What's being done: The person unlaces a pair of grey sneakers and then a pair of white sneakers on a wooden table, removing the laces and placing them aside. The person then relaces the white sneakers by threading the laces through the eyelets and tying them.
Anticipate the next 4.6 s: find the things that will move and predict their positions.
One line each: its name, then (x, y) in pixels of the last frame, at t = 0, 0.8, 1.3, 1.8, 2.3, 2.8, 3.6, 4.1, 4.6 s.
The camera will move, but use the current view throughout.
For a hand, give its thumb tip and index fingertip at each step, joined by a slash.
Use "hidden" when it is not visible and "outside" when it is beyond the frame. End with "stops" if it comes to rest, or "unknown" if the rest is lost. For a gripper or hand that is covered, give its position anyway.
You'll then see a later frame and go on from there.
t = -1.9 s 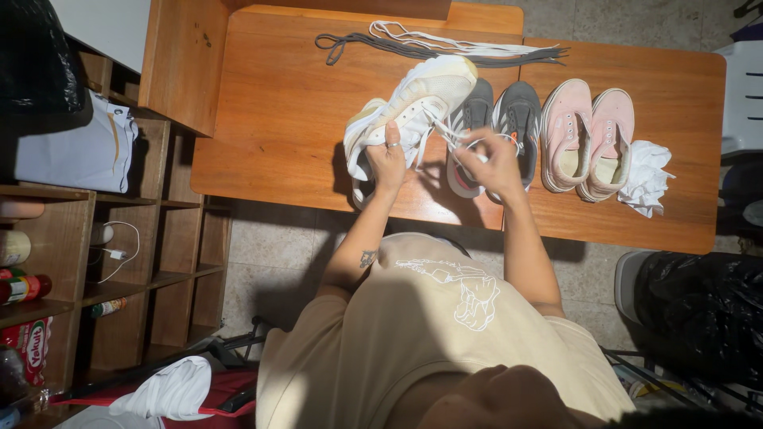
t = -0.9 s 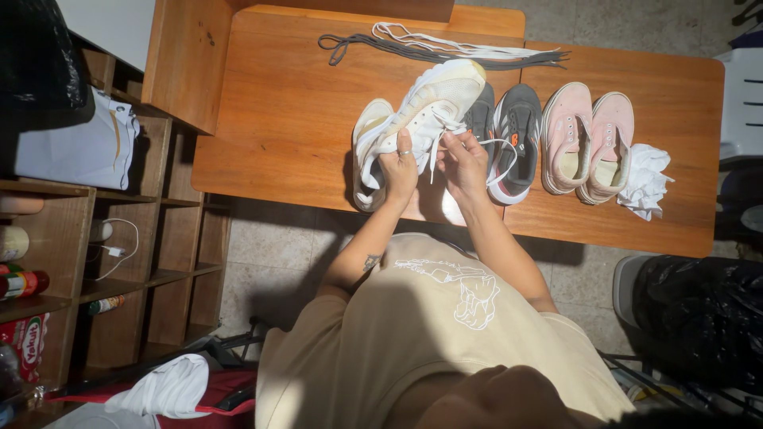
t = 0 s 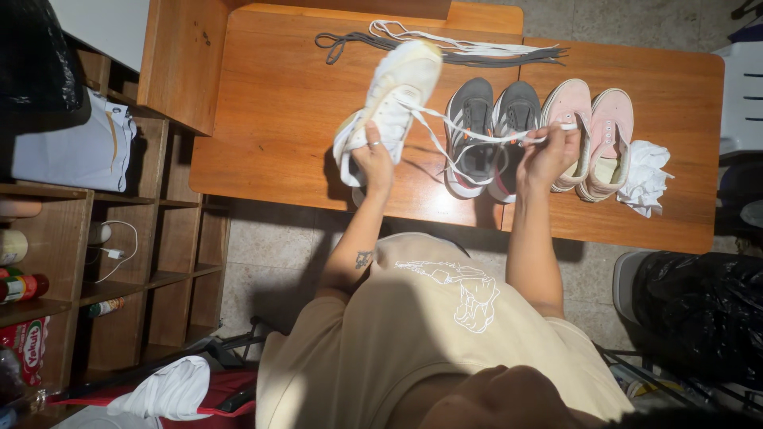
white sneaker: (391, 105) (424, 114) (427, 118) (433, 122) (435, 121) (434, 123) (431, 128) (416, 124) (427, 127)
white shoelace: (459, 133) (439, 137) (442, 146) (451, 145) (458, 137) (453, 145) (449, 146) (466, 126) (447, 150)
left hand: (371, 124)/(373, 116) (401, 130)/(408, 124) (414, 134)/(421, 132) (422, 134)/(428, 143) (425, 133)/(428, 135) (423, 135)/(426, 136) (424, 140)/(427, 137) (407, 134)/(410, 129) (419, 139)/(423, 136)
right hand: (555, 122)/(556, 127) (436, 146)/(441, 142) (451, 125)/(457, 124) (478, 124)/(482, 128) (490, 129)/(495, 125) (486, 119)/(490, 121) (470, 126)/(468, 124) (533, 115)/(536, 110) (462, 128)/(462, 122)

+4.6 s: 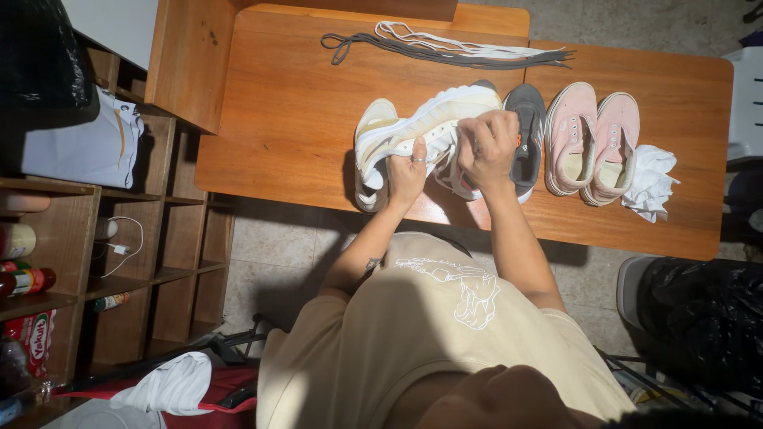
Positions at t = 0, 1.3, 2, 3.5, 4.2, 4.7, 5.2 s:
white sneaker: (429, 127) (425, 134) (425, 134) (424, 119) (415, 119) (391, 113) (408, 119)
white shoelace: (449, 150) (447, 155) (480, 141) (446, 143) (441, 145) (459, 140) (433, 157)
left hand: (422, 140)/(425, 137) (423, 145)/(426, 143) (431, 146)/(432, 139) (400, 128)/(407, 126) (391, 128)/(395, 123) (368, 123)/(375, 123) (386, 126)/(390, 122)
right hand: (464, 129)/(464, 123) (462, 138)/(460, 134) (548, 116)/(547, 119) (458, 140)/(457, 134) (450, 130)/(457, 124) (522, 119)/(522, 120) (455, 136)/(463, 127)

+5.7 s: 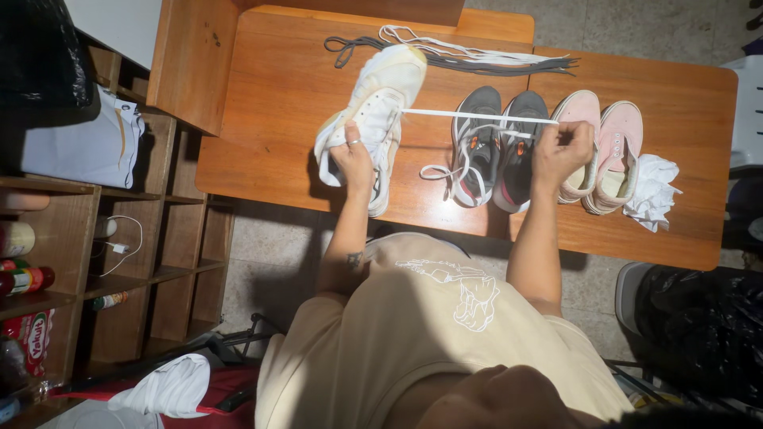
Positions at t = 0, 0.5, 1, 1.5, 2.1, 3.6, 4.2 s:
white sneaker: (376, 111) (419, 123) (404, 119) (418, 124) (425, 82) (417, 115) (417, 115)
white shoelace: (475, 137) (452, 151) (461, 148) (447, 166) (454, 154) (480, 144) (474, 133)
left hand: (352, 123)/(364, 129) (395, 134)/(399, 127) (380, 126)/(389, 129) (393, 134)/(398, 129) (393, 98)/(410, 89) (481, 169)/(488, 164) (463, 149)/(472, 141)
right hand: (554, 123)/(554, 129) (447, 135)/(451, 134) (493, 130)/(495, 132) (454, 138)/(457, 136) (482, 136)/(484, 136) (518, 153)/(519, 146) (476, 153)/(477, 146)

